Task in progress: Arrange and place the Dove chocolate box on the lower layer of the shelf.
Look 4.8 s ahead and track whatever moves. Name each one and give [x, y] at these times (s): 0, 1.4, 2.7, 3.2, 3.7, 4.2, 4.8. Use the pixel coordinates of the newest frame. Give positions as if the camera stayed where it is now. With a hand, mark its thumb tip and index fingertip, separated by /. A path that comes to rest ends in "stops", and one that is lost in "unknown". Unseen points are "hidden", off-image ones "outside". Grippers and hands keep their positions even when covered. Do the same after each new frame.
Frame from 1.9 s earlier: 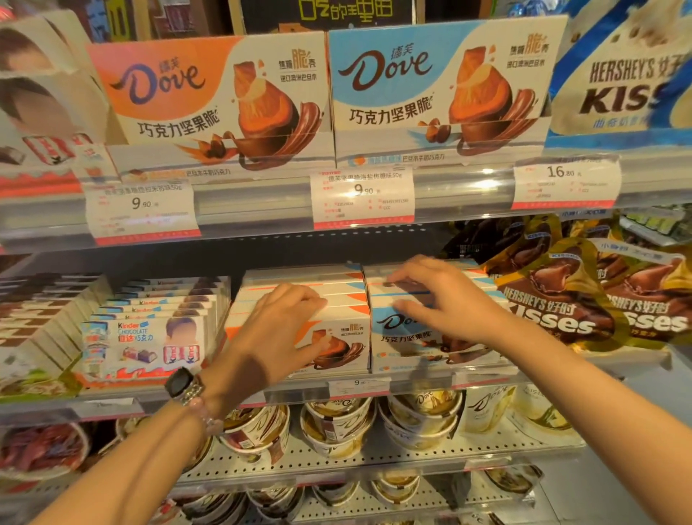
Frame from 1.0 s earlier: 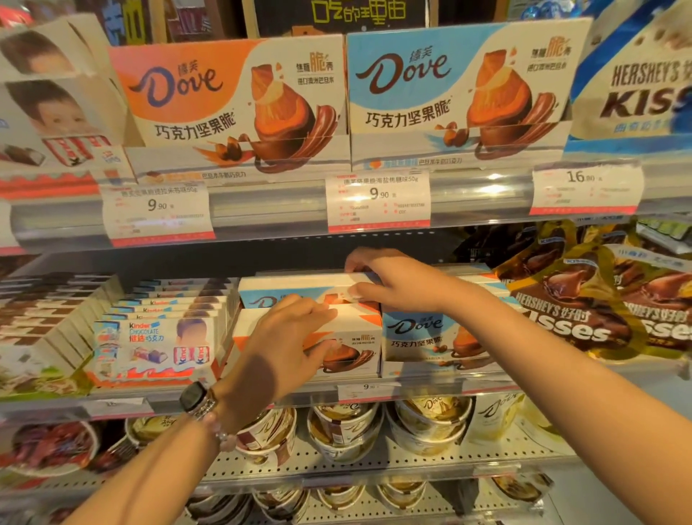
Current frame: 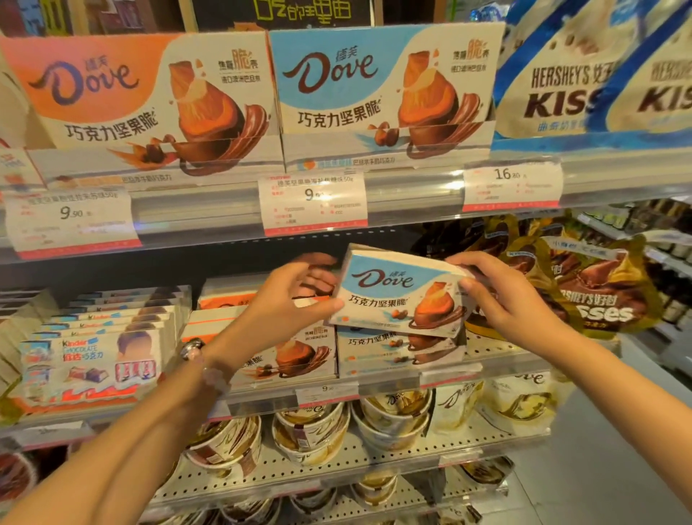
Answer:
blue and white Dove chocolate box: [400, 294] [400, 341] stops
orange and white Dove chocolate box: hidden hidden [388, 283] [388, 272] [362, 274] [264, 296] [270, 303]
left hand: [346, 306]/[337, 263] [354, 332]/[364, 303] [363, 342]/[356, 285] [349, 286]/[336, 246] [305, 299]/[298, 258] [254, 376]/[250, 332] [263, 359]/[253, 302]
right hand: [458, 275]/[444, 262] [446, 319]/[434, 302] [401, 277]/[403, 278] [422, 257]/[419, 250] [413, 274]/[405, 248] [319, 288]/[305, 260] [295, 302]/[278, 286]

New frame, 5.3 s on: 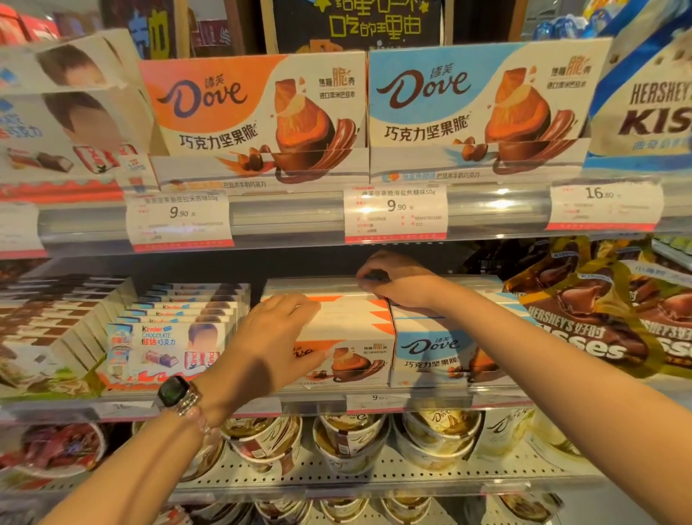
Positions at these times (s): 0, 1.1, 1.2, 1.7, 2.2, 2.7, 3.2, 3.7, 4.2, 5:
blue and white Dove chocolate box: [327, 286] [327, 269] [342, 269] [469, 272] [465, 279] [450, 289] [449, 288] [442, 284] stops
left hand: [333, 346]/[323, 293] [345, 351]/[326, 296] [346, 352]/[333, 299] [420, 352]/[402, 282] [414, 354]/[411, 296] [413, 354]/[414, 292] [414, 348]/[413, 283] [374, 357]/[382, 300] [363, 353]/[370, 309] [371, 337]/[375, 293]
right hand: [361, 282]/[356, 279] [371, 272]/[367, 238] [389, 274]/[383, 243] [522, 286]/[518, 255] [513, 271]/[506, 246] [492, 284]/[482, 265] [492, 298]/[485, 288] [445, 348]/[423, 277] [422, 344]/[403, 291] [444, 346]/[420, 291]

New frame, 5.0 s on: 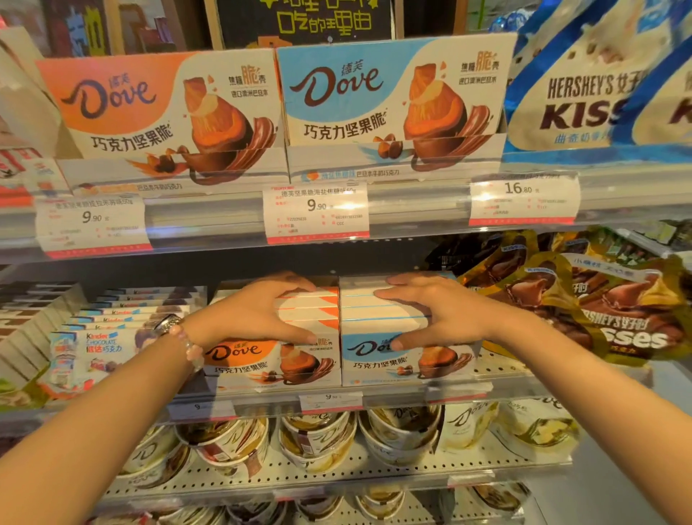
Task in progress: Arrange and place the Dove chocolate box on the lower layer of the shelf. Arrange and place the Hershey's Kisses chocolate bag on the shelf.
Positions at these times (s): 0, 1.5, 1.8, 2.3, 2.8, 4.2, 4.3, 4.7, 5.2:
brown and gold Hershey's Kisses bag: [541, 308] [541, 308] [541, 308] [551, 314] [551, 316] [564, 326] [584, 328] [631, 333] [631, 333]
brown and gold Hershey's Kisses bag: [627, 316] [627, 316] [627, 316] [626, 315] [619, 309] [630, 307] [630, 307] outside outside
left hand: [318, 338]/[325, 293] [329, 346]/[330, 294] [418, 304]/[413, 261] [561, 295]/[540, 257] [559, 282]/[520, 263] [546, 319]/[521, 280] [546, 311]/[535, 271] [550, 410]/[570, 410] [475, 427]/[451, 387]
right hand: [390, 344]/[371, 290] [389, 343]/[379, 287] [502, 307]/[489, 279] [679, 300]/outside [614, 289]/[612, 290] [623, 300]/[608, 291] [633, 299]/[617, 286] [683, 368]/[683, 363] [591, 439]/[601, 413]

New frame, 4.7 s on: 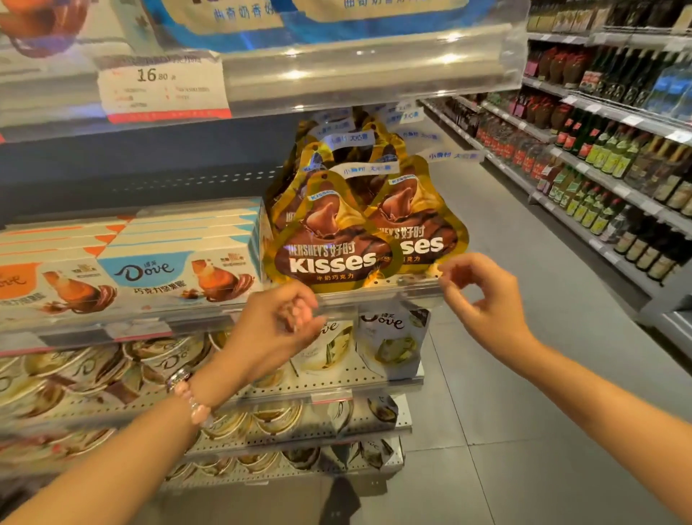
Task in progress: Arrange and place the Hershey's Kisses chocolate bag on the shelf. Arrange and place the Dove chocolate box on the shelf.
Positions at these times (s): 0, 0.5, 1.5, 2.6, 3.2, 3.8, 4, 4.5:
left hand: [315, 324]/[317, 321] [293, 348]/[275, 314] [297, 327]/[294, 319] [317, 183]/[320, 155] outside outside outside outside
right hand: [441, 278]/[438, 273] [414, 355]/[438, 333] [411, 325]/[406, 323] [375, 196]/[349, 158] outside outside outside outside

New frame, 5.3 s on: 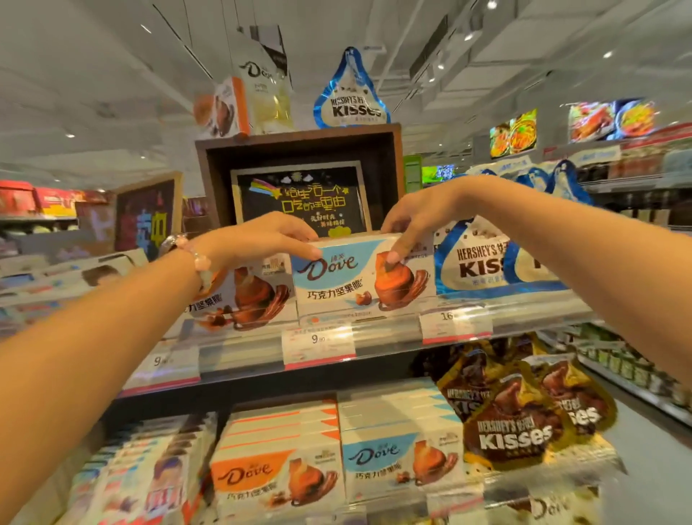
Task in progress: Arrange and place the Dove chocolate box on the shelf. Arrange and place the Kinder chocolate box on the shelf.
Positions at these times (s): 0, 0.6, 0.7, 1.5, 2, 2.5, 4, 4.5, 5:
left hand: [325, 255]/[325, 253] [332, 261]/[333, 259] [324, 259]/[328, 249] [228, 274]/[226, 270] [219, 268]/[229, 267] [211, 289]/[234, 277] [224, 269]/[236, 253] [65, 259]/[65, 257] [14, 319]/[14, 299]
right hand: [386, 260]/[383, 256] [381, 259]/[373, 259] [379, 259]/[374, 260] [258, 270]/[276, 268] [263, 265]/[272, 262] [266, 278]/[268, 265] [296, 273]/[281, 239] [135, 242]/[126, 228] [80, 275]/[88, 271]

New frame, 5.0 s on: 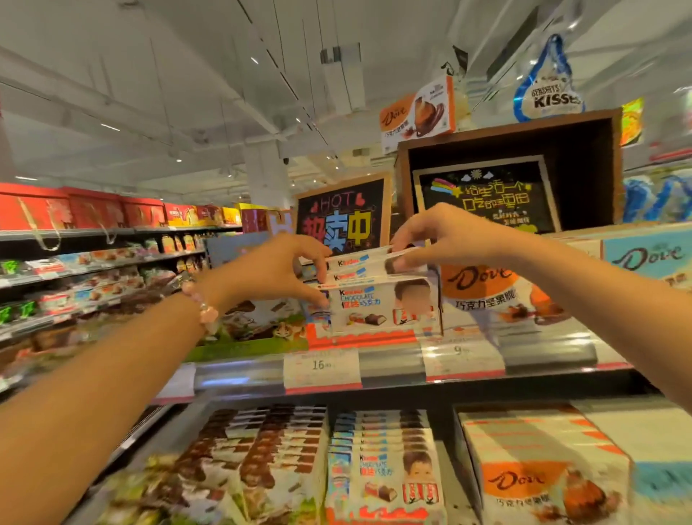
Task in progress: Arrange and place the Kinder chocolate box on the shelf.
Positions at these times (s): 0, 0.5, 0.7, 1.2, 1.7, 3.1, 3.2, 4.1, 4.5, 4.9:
left hand: [328, 302]/[325, 284] [326, 279]/[326, 282] [323, 267]/[322, 274] [325, 260]/[327, 269] [326, 264]/[329, 270] [328, 258]/[327, 266] [327, 256]/[323, 265] [329, 258]/[329, 266] [334, 273]/[335, 274] [340, 295]/[344, 267]
right hand: [391, 262]/[391, 259] [394, 257]/[395, 260] [397, 253]/[398, 257] [398, 250]/[400, 255] [397, 252]/[398, 256] [396, 248]/[399, 254] [395, 249]/[399, 255] [397, 250]/[401, 257] [401, 264]/[408, 273] [403, 248]/[388, 234]

